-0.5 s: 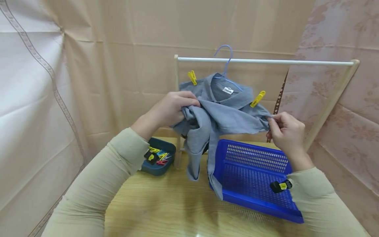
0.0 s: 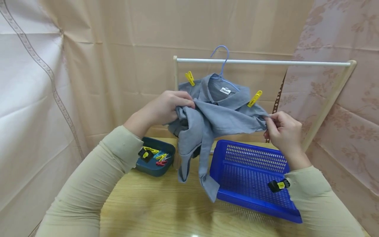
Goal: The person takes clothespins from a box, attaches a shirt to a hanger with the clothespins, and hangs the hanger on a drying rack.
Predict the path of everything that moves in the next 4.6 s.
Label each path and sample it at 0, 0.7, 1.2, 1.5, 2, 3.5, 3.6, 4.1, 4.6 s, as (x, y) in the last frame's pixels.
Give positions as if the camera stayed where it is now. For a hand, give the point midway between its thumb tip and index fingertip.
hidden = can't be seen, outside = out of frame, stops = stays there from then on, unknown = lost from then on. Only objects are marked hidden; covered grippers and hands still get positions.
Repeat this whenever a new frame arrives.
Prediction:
grey shirt on a hanger with yellow clothespins: (217, 117) (216, 123) (216, 131) (218, 134) (218, 140) stops
left hand: (189, 108) (183, 115) (187, 137) (188, 148) (189, 163) (179, 117) (175, 110) (164, 95) (174, 101)

